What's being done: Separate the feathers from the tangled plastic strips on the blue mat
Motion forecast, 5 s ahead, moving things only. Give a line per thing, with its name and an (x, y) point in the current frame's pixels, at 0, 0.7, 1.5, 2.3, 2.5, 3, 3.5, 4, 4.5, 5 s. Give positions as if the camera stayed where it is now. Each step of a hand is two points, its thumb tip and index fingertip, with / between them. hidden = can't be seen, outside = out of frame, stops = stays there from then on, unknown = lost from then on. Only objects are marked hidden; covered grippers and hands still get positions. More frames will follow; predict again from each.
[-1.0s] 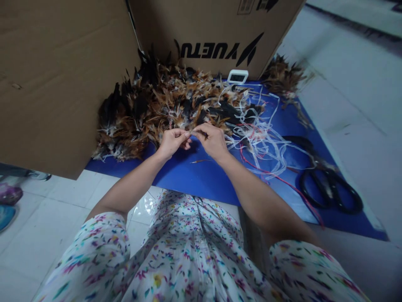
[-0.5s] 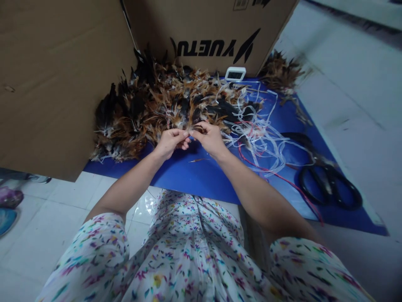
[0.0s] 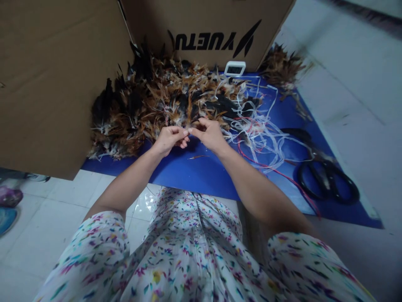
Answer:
small bunch of brown-grey feathers: (187, 126) (174, 114) (181, 121) (184, 126) (184, 126) (184, 126) (185, 127) (175, 115) (165, 108) (171, 110)
small brown-grey feather: hidden (197, 133) (198, 120) (192, 124) (191, 124) (191, 125) (191, 127) hidden hidden hidden
left hand: (193, 131)/(187, 136) (179, 117)/(176, 122) (189, 126)/(184, 131) (192, 130)/(188, 137) (192, 131)/(188, 136) (192, 132)/(189, 137) (192, 133)/(189, 137) (181, 117)/(177, 123) (172, 111)/(169, 117) (177, 114)/(174, 120)
right hand: (189, 130)/(195, 132) (198, 137)/(200, 140) (193, 122)/(198, 115) (192, 126)/(193, 119) (193, 127)/(194, 119) (193, 128)/(195, 121) (189, 128)/(194, 123) (196, 135)/(196, 134) (203, 136)/(204, 137) (209, 125)/(212, 129)

